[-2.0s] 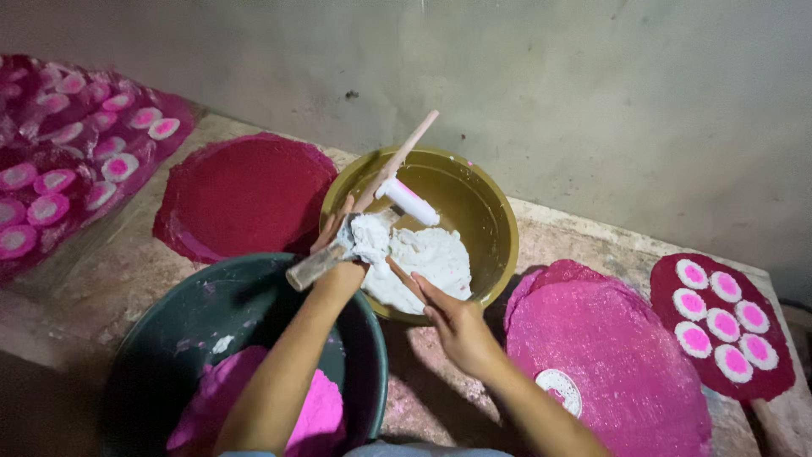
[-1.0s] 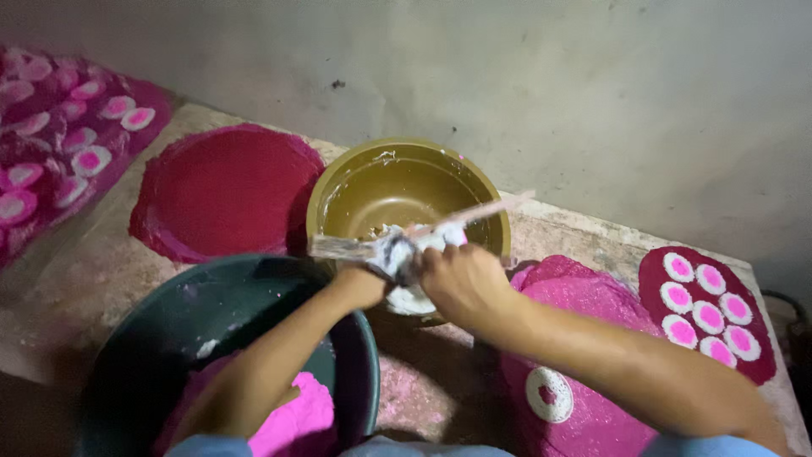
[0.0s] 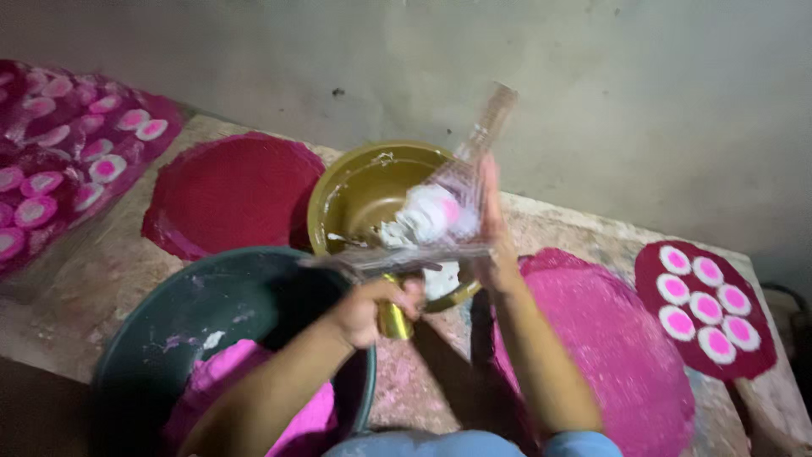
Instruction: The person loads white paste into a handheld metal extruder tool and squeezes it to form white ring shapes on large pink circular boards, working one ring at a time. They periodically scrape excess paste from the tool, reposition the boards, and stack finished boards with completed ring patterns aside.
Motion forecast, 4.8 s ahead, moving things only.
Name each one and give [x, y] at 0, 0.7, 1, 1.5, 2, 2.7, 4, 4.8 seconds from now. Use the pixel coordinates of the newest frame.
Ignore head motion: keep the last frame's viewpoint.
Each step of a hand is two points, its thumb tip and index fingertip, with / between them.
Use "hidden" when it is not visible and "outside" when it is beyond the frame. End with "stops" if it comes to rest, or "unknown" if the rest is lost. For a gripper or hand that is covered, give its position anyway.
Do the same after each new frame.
wooden-handled dough press with brass nozzle: [412, 248] [520, 444] [581, 394] [723, 404] [726, 437] outside [689, 413] [545, 354]
stack of round pink mats: [596, 355] [596, 355] [596, 355] [559, 356] [579, 362] [550, 347] [562, 342] [578, 343]
left hand: [406, 297]/[413, 292] outside/[535, 448] [562, 432]/[574, 399] [485, 335]/[473, 308] outside/[556, 375] [480, 365]/[478, 351] [532, 406]/[515, 324] [457, 284]/[472, 297]
right hand: [481, 229]/[461, 173] outside outside/[630, 353] outside/[666, 427] outside/[677, 455] outside outside/[652, 437] [587, 377]/[587, 402]

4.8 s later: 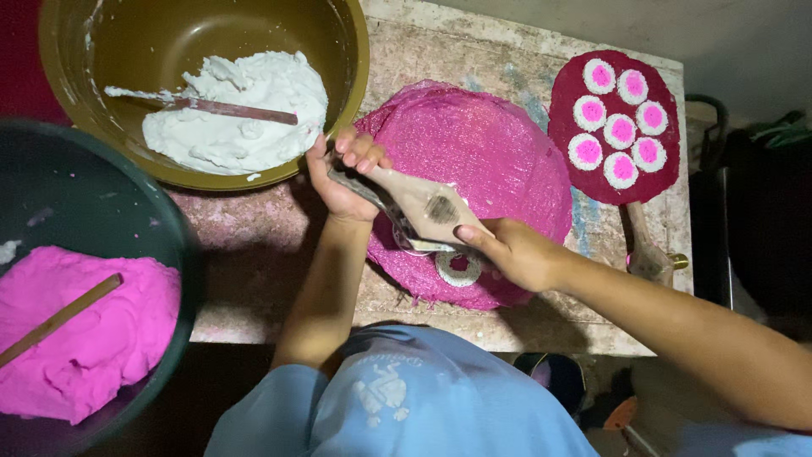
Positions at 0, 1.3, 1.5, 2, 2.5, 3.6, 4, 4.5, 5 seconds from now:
wooden-handled dough press with brass nozzle: [425, 209] [451, 201] [459, 202] [530, 200] [576, 235] [462, 231] [423, 195] [447, 185] [465, 176]
left hand: [317, 139]/[339, 152] [379, 146]/[422, 167] [392, 177]/[411, 186] [421, 261]/[414, 181] [377, 162]/[347, 118] [398, 188]/[414, 151] [330, 121]/[350, 147] [373, 106]/[380, 135] [400, 165]/[407, 162]
right hand: [463, 229]/[472, 251] [486, 224]/[485, 226] [487, 226]/[485, 225] [557, 247]/[517, 247] [595, 286]/[548, 265] [507, 250]/[496, 279] [455, 209]/[468, 226] [480, 200]/[493, 209] [496, 203]/[493, 213]

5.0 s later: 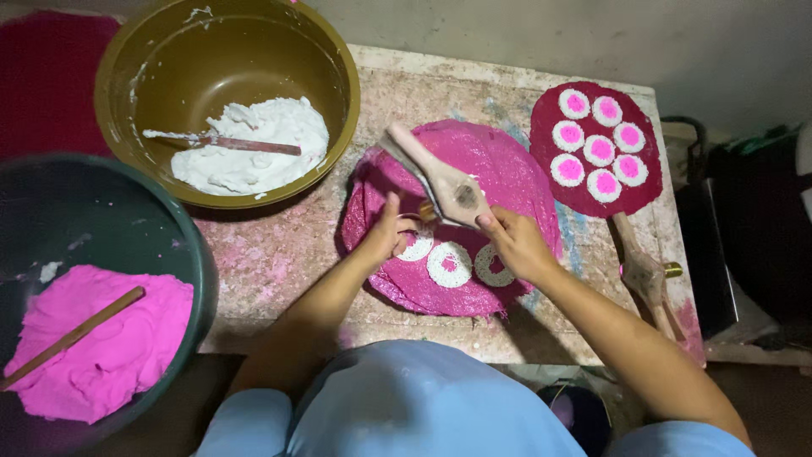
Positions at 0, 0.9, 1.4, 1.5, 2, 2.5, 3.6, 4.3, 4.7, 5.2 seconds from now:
wooden-handled dough press with brass nozzle: [453, 194] [285, 360] [158, 184] [186, 153] [150, 130] [139, 142] [167, 73] [174, 115] [173, 137] [151, 115]
wooden spatula stick with white paste: [223, 142] [223, 142] [223, 142] [223, 142] [261, 139] [266, 139] [247, 103] [256, 54] [257, 74] [248, 102]
left hand: [392, 187]/[402, 187] [262, 360]/[292, 346] [141, 222]/[177, 210] [187, 190]/[213, 189] [156, 164]/[181, 162] [144, 179]/[161, 175] [200, 99]/[213, 103] [195, 158]/[203, 143] [185, 172]/[194, 163] [163, 148]/[177, 142]
right hand: [482, 216]/[483, 229] [310, 380]/[342, 341] [303, 112]/[277, 98] [275, 68]/[238, 27] [247, 149]/[261, 140] [292, 153]/[290, 142] [268, 121]/[262, 99] [294, 99]/[282, 70] [289, 101]/[276, 74] [283, 125]/[268, 101]

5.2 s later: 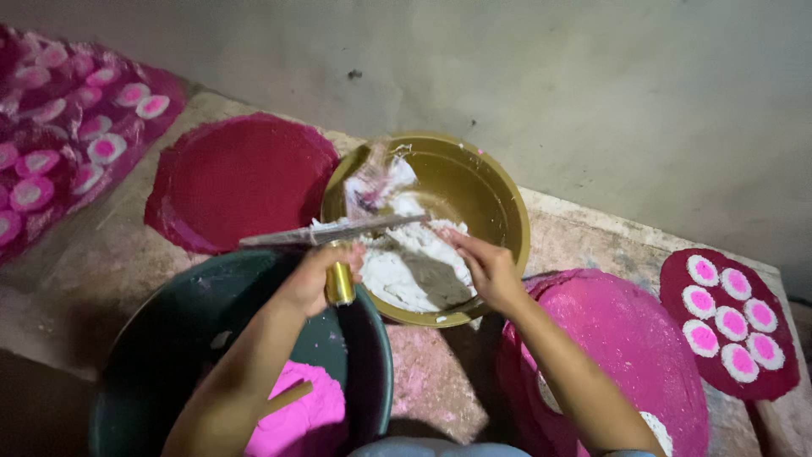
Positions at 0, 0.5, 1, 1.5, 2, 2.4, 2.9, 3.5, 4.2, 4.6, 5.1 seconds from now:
wooden-handled dough press with brass nozzle: [349, 222] [340, 190] [336, 185] [402, 243] [389, 240] [369, 235] [367, 227] [368, 231] [358, 214] [374, 202] [325, 165]
wooden spatula stick with white paste: [429, 226] [403, 259] [416, 300] [453, 241] [434, 246] [431, 225] [429, 238] [455, 236] [423, 209] [428, 235] [410, 261]
left hand: [350, 251]/[359, 246] [360, 206]/[345, 178] [361, 199]/[358, 198] [417, 255]/[420, 219] [400, 247]/[403, 219] [391, 234]/[380, 197] [381, 232]/[379, 212] [386, 232]/[379, 195] [374, 217]/[363, 190] [386, 214]/[376, 189] [348, 180]/[344, 176]
right hand: [457, 252]/[450, 230] [412, 276]/[404, 265] [440, 315]/[423, 294] [486, 261]/[465, 241] [486, 257]/[474, 243] [503, 252]/[496, 236] [493, 259]/[482, 245] [503, 261]/[489, 247] [464, 253]/[451, 223] [452, 266]/[444, 240] [436, 288]/[425, 263]

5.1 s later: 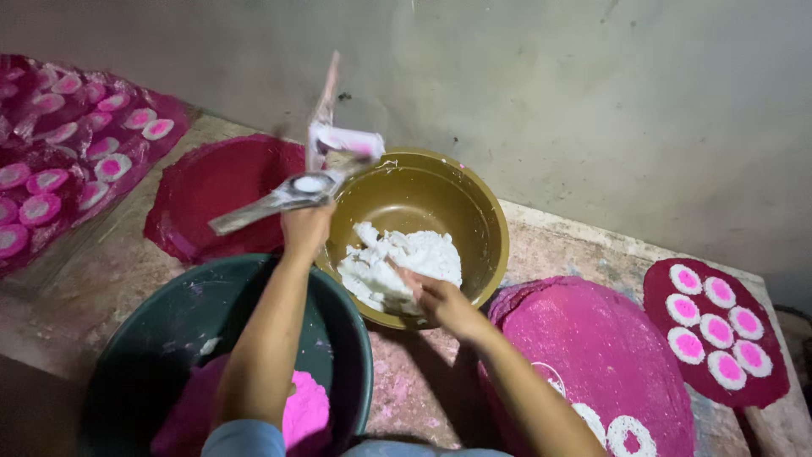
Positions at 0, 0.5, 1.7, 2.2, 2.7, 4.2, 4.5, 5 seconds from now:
wooden-handled dough press with brass nozzle: [315, 178] [488, 345] outside [644, 432] [625, 414] [695, 456] outside outside
stack of round pink mats: [589, 371] [589, 371] [572, 373] [571, 376] [576, 373] [576, 373] [576, 373] [570, 380]
thin white guide ring: [548, 382] [548, 382] [548, 382] [548, 382] [548, 382] [533, 409] [527, 407] [516, 344]
left hand: [336, 191]/[333, 188] [470, 383]/[474, 352] [507, 342]/[497, 312] [508, 375]/[480, 328] [546, 316]/[564, 313] [538, 435]/[533, 351] [531, 444]/[536, 361] [476, 345]/[460, 306]
right hand: [422, 296]/[412, 272] [605, 320]/[580, 240] outside outside outside outside outside outside

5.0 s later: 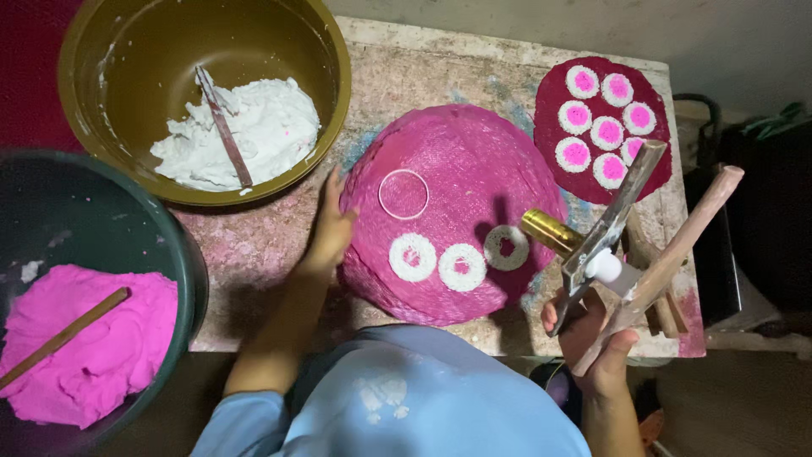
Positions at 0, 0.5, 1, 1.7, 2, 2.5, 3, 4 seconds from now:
wooden-handled dough press with brass nozzle: [609, 269] [577, 266] [534, 266] [571, 265] [587, 266] [624, 277] [602, 291] [632, 307]
stack of round pink mats: [450, 216] [447, 214] [450, 214] [453, 228] [455, 228] [456, 232] [448, 233] [504, 161]
thin white guide ring: [403, 193] [407, 233] [417, 250] stops
left hand: [359, 203]/[338, 166] [395, 267]/[404, 253] [399, 263]/[380, 218] [375, 242]/[384, 222] [361, 208]/[381, 204] [390, 211]/[393, 199] [380, 209]/[383, 200] [371, 121]/[372, 111]
right hand: [641, 340]/[570, 284] [621, 336]/[539, 284] [581, 324]/[520, 300] [604, 330]/[535, 284] [617, 332]/[545, 286] [619, 329]/[582, 299] [568, 314]/[624, 324] [616, 213]/[607, 187]

